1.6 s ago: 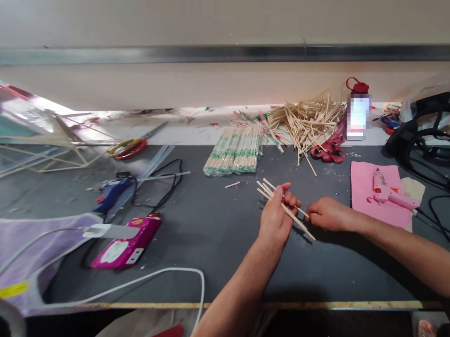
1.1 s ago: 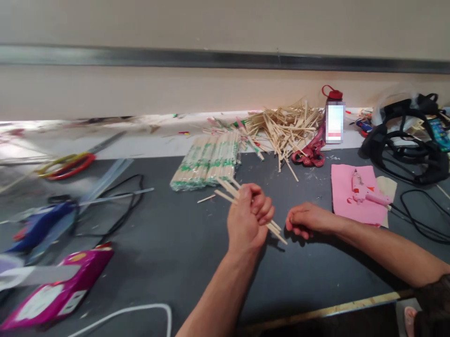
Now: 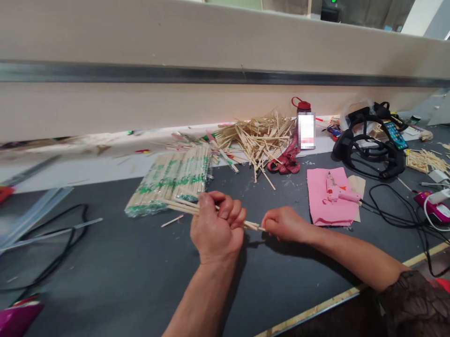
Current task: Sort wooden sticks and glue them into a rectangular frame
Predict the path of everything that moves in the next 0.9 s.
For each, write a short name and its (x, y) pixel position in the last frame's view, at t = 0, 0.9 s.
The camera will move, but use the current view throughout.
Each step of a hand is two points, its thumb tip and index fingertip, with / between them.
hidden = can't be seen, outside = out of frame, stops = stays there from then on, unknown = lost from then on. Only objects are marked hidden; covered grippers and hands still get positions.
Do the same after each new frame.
bunch of wooden sticks: (213, 215) (218, 203)
left hand: (202, 185)/(218, 201) (225, 191)/(218, 184)
right hand: (267, 224)/(263, 233) (314, 163)/(316, 166)

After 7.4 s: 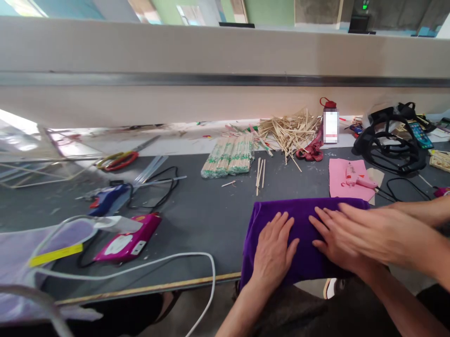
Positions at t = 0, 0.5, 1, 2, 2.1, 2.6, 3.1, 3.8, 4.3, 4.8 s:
bunch of wooden sticks: (260, 175) (260, 175) (260, 175) (272, 171) (270, 170) (281, 174) (283, 181) (286, 182) (283, 172) (284, 172)
left hand: (291, 241)/(292, 225) (285, 259)/(283, 232) (288, 222)/(289, 215) (270, 174)/(271, 175) (272, 173)/(271, 175) (281, 179)/(279, 180) (286, 177)/(285, 181) (291, 182)/(291, 181) (290, 175)/(286, 178) (288, 176)/(286, 180)

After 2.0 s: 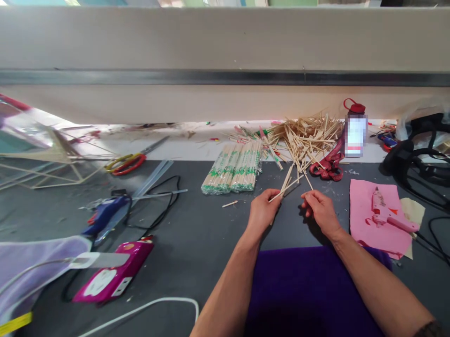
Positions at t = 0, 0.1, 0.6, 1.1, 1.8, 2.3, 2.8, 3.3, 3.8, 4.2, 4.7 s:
bunch of wooden sticks: (283, 191) (280, 190) (293, 200) (296, 211) (299, 213) (296, 200) (298, 198) (302, 196) (300, 213) stops
left hand: (281, 195)/(281, 195) (282, 195)/(281, 194) (293, 208)/(290, 207) (300, 208)/(298, 209) (306, 214)/(306, 209) (305, 206)/(300, 207) (302, 205)/(299, 208) (310, 201)/(306, 206) (312, 208)/(309, 210) stops
right hand: (305, 194)/(301, 200) (304, 193)/(300, 198) (317, 183)/(315, 186) (311, 189)/(310, 194) (312, 188)/(309, 190) (311, 192)/(307, 190) (312, 193)/(305, 192) (318, 188)/(311, 191) (320, 191)/(313, 192) (323, 189)/(320, 195) (315, 194)/(311, 193)

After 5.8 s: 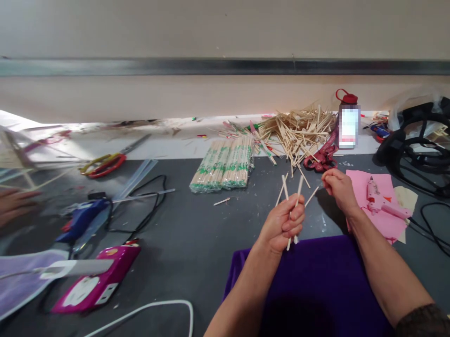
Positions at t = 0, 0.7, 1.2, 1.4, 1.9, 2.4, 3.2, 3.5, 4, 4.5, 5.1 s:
bunch of wooden sticks: (292, 211) (275, 192) (285, 194) (277, 198) (273, 202) (271, 195) (276, 193) (274, 192) (281, 191) (279, 192) (280, 199)
left hand: (297, 195)/(301, 201) (285, 186)/(284, 191) (298, 201)/(298, 208) (292, 203)/(293, 210) (278, 196)/(280, 204) (274, 187)/(277, 189) (283, 186)/(283, 190) (287, 188)/(285, 192) (294, 194)/(293, 198) stops
right hand: (323, 180)/(321, 182) (291, 207)/(295, 213) (300, 208)/(299, 218) (296, 213)/(295, 222) (288, 222)/(284, 229) (295, 207)/(290, 213) (297, 200)/(295, 198) (304, 191)/(304, 198) (298, 210)/(300, 219) (297, 209)/(299, 217) (303, 192)/(299, 198)

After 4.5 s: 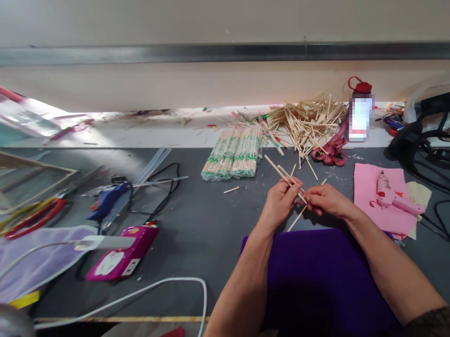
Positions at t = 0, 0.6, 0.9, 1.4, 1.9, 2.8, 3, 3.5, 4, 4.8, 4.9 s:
bunch of wooden sticks: (288, 182) (288, 189) (296, 177) (304, 180) (308, 184) (311, 182) (292, 182) (281, 177) (288, 179) stops
wooden stick: (304, 209) (304, 209) (304, 209) (308, 196) (312, 196) (313, 196) (301, 189) (294, 181) (296, 181) hidden hidden
left hand: (303, 187)/(302, 187) (303, 186)/(303, 186) (299, 182)/(303, 180) (310, 186)/(308, 191) (318, 188)/(316, 189) (320, 185)/(318, 189) (303, 172)/(302, 173) (293, 166)/(290, 172) (301, 173)/(296, 177) (290, 186)/(285, 185) (291, 187)/(287, 187)
right hand: (305, 200)/(307, 208) (311, 183)/(307, 189) (334, 171)/(334, 176) (332, 176)/(330, 173) (320, 176)/(320, 178) (338, 171)/(333, 171) (334, 175)/(330, 180) (299, 194)/(302, 203) (303, 196)/(301, 204) (311, 194)/(308, 194) (306, 201)/(303, 201)

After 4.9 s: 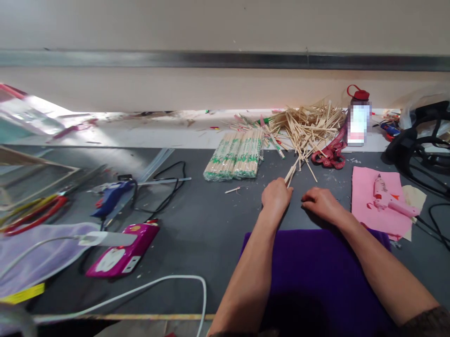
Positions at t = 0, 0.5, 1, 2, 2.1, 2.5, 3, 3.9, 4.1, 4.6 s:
bunch of wooden sticks: (288, 178) (281, 180) (288, 185) (271, 183) (273, 183) (281, 184) (268, 183) (266, 184) (269, 182) (275, 183)
wooden stick: (311, 170) (311, 170) (309, 168) (306, 164) (308, 164) (301, 188) (284, 180) hidden hidden hidden
pair of wooden sticks: hidden hidden hidden hidden hidden hidden hidden (299, 161) (297, 173) (298, 175)
left hand: (290, 189)/(285, 189) (292, 181)/(292, 174) (303, 187)/(301, 181) (285, 173)/(281, 178) (286, 173)/(282, 177) (296, 177)/(294, 179) (281, 170)/(277, 174) (277, 169)/(277, 176) (280, 171)/(280, 175) (293, 175)/(289, 179)
right hand: (304, 202)/(301, 203) (340, 158)/(336, 158) (305, 163)/(307, 168) (309, 164)/(313, 161) (312, 167)/(314, 164) (297, 185)/(300, 188) (294, 193)/(299, 202) (299, 160)/(300, 160) (296, 173)/(298, 178) (301, 188)/(303, 195)

